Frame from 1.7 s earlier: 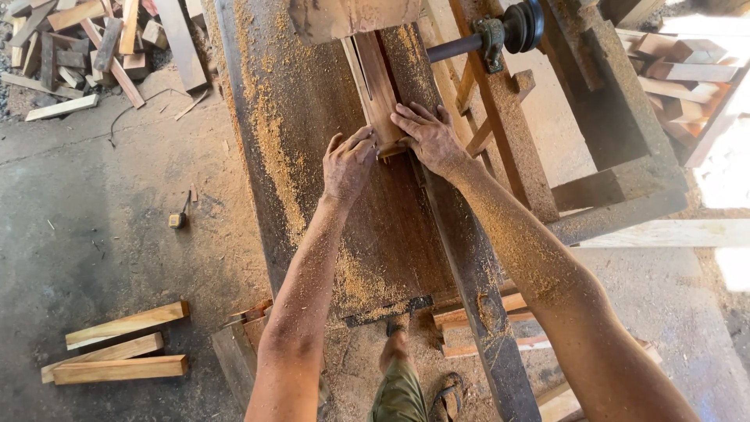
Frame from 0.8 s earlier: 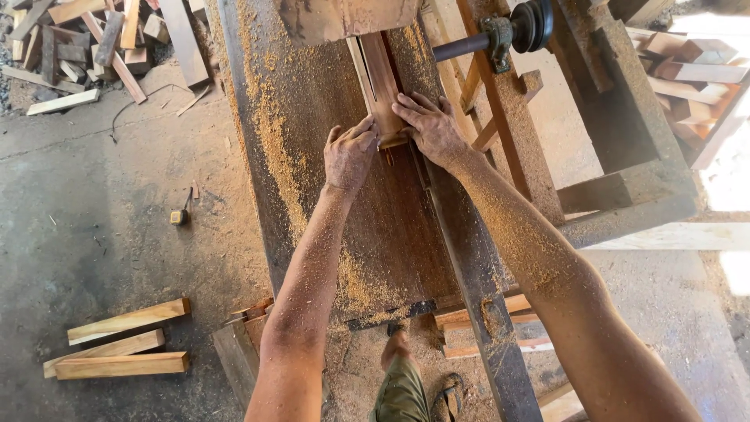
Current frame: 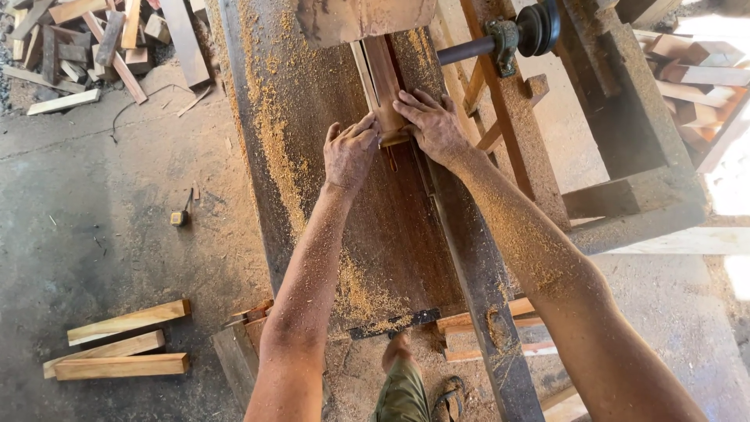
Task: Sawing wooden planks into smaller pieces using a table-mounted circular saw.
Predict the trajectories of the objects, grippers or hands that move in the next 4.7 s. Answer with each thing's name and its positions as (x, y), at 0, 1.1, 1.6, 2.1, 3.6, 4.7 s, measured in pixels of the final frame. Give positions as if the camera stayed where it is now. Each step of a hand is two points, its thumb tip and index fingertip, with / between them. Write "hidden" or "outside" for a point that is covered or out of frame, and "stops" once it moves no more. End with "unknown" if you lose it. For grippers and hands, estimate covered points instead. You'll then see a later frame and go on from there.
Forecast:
squared yellow wooden plank: (386, 84) (400, 84) (416, 88) (379, 100) outside outside
thin offcut slab with one dark face: (363, 77) (365, 75) outside (285, 56) (281, 35) (286, 41)
left hand: (378, 137)/(375, 132) (362, 104)/(361, 93) (349, 76)/(309, 38) (310, 75)/(278, 62) (320, 140)/(278, 124) (322, 143)/(282, 128)
right hand: (408, 127)/(395, 102) (402, 103)/(395, 74) (399, 88)/(397, 60) (400, 82)/(397, 51) (375, 4)/outside outside

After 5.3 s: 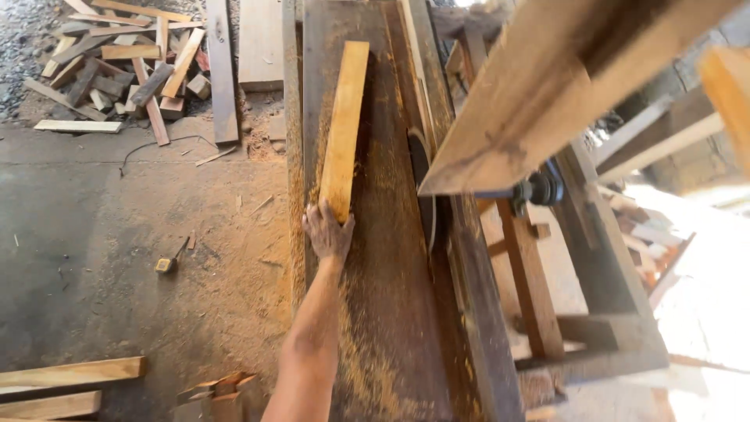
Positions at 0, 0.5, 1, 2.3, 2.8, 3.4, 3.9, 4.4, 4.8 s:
squared yellow wooden plank: (729, 100) hidden hidden (69, 421) stops
thin offcut slab with one dark face: (345, 129) (319, 293) outside outside (449, 341) (437, 268) (368, 237) (202, 352) outside
short thin offcut piece: hidden hidden hidden hidden hidden hidden (503, 234) (577, 377) outside
left hand: (352, 215)/(322, 195) (295, 357)/(324, 350) outside outside (385, 363)/(386, 303) (392, 296)/(381, 246) (390, 260)/(377, 214) (264, 348)/(264, 326) outside

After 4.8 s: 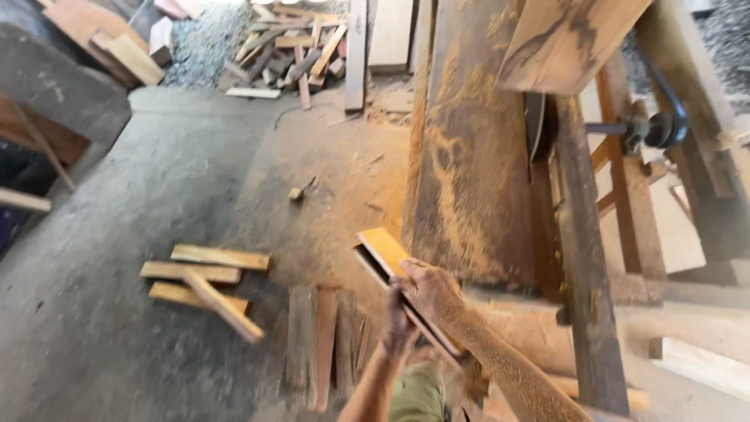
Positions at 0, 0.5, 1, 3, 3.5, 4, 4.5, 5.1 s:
reddish wooden beam with a pale edge: (576, 412) (576, 412) (576, 412) (576, 412) outside outside outside (607, 374)
left hand: (394, 280)/(415, 275) (281, 383)/(303, 377) (345, 331)/(337, 328) unknown
right hand: (403, 276)/(411, 266) (483, 405)/(477, 392) outside (512, 391)/(513, 401) (523, 401)/(527, 413) outside outside outside

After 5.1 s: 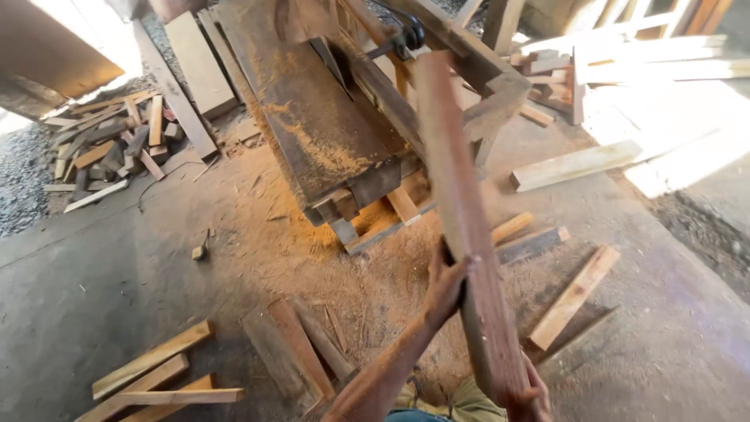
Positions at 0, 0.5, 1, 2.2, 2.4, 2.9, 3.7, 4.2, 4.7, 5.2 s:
reddish wooden beam with a pale edge: (471, 234) (352, 179) (337, 135) (342, 140) (340, 139) (338, 133) (335, 112) (329, 101) (328, 98) (343, 124)
left hand: (478, 258)/(449, 229) (343, 184)/(359, 185) (317, 141)/(335, 142) (357, 160)/(344, 164) (356, 162)/(344, 166) (350, 153)/(339, 158) (343, 122)/(335, 131) (329, 98)/(323, 110) (332, 107)/(326, 116) (356, 143)/(345, 152)
right hand: (513, 405)/(512, 369) (377, 243)/(392, 205) (360, 173)/(366, 149) (380, 195)/(389, 191) (378, 195)/(387, 191) (375, 181)/(383, 182) (366, 154)/(375, 157) (352, 125)/(363, 130) (355, 134)/(364, 137) (381, 173)/(387, 173)

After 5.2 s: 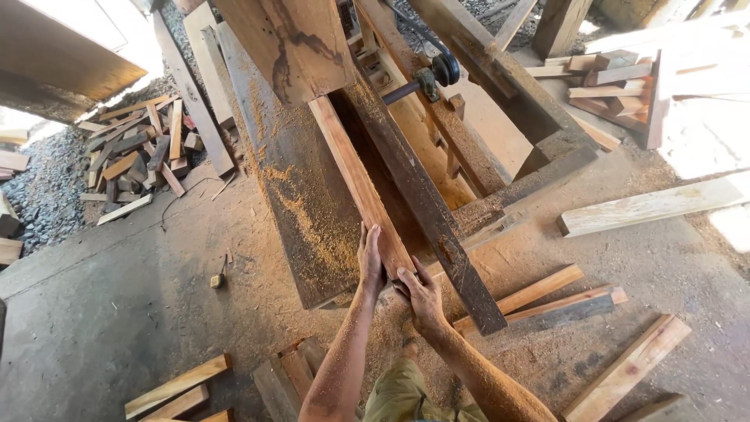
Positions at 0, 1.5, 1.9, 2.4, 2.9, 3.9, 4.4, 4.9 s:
reddish wooden beam with a pale edge: (360, 188) (342, 148) (342, 141) (332, 167) (323, 235) (318, 257) (357, 257) (347, 250)
left hand: (375, 228)/(362, 223) (340, 163)/(344, 163) (333, 143)/(336, 145) (331, 191)/(332, 188) (335, 287)/(354, 269) (334, 298)/(331, 270) (383, 307)/(340, 264) (314, 266)/(331, 247)
right hand: (404, 271)/(412, 258) (366, 207)/(383, 208) (358, 183)/(364, 185) (354, 231)/(359, 234) (370, 341)/(381, 303) (350, 364)/(362, 319) (395, 343)/(395, 302) (384, 327)/(382, 287)

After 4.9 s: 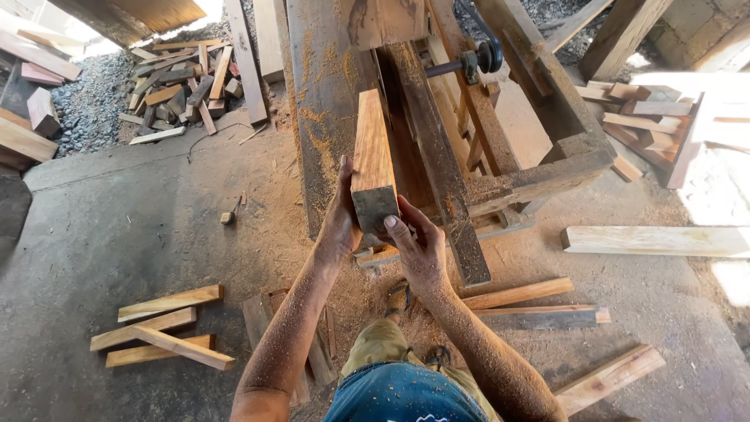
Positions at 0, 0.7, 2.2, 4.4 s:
reddish wooden beam with a pale edge: (374, 161) (338, 111) (423, 230) (443, 296)
left hand: (341, 170)/(356, 169) (358, 129)/(342, 115) (412, 166)/(396, 163) (431, 228)/(410, 218)
right hand: (393, 219)/(397, 197) (419, 265)/(451, 230) (454, 339)/(457, 333) outside/(483, 417)

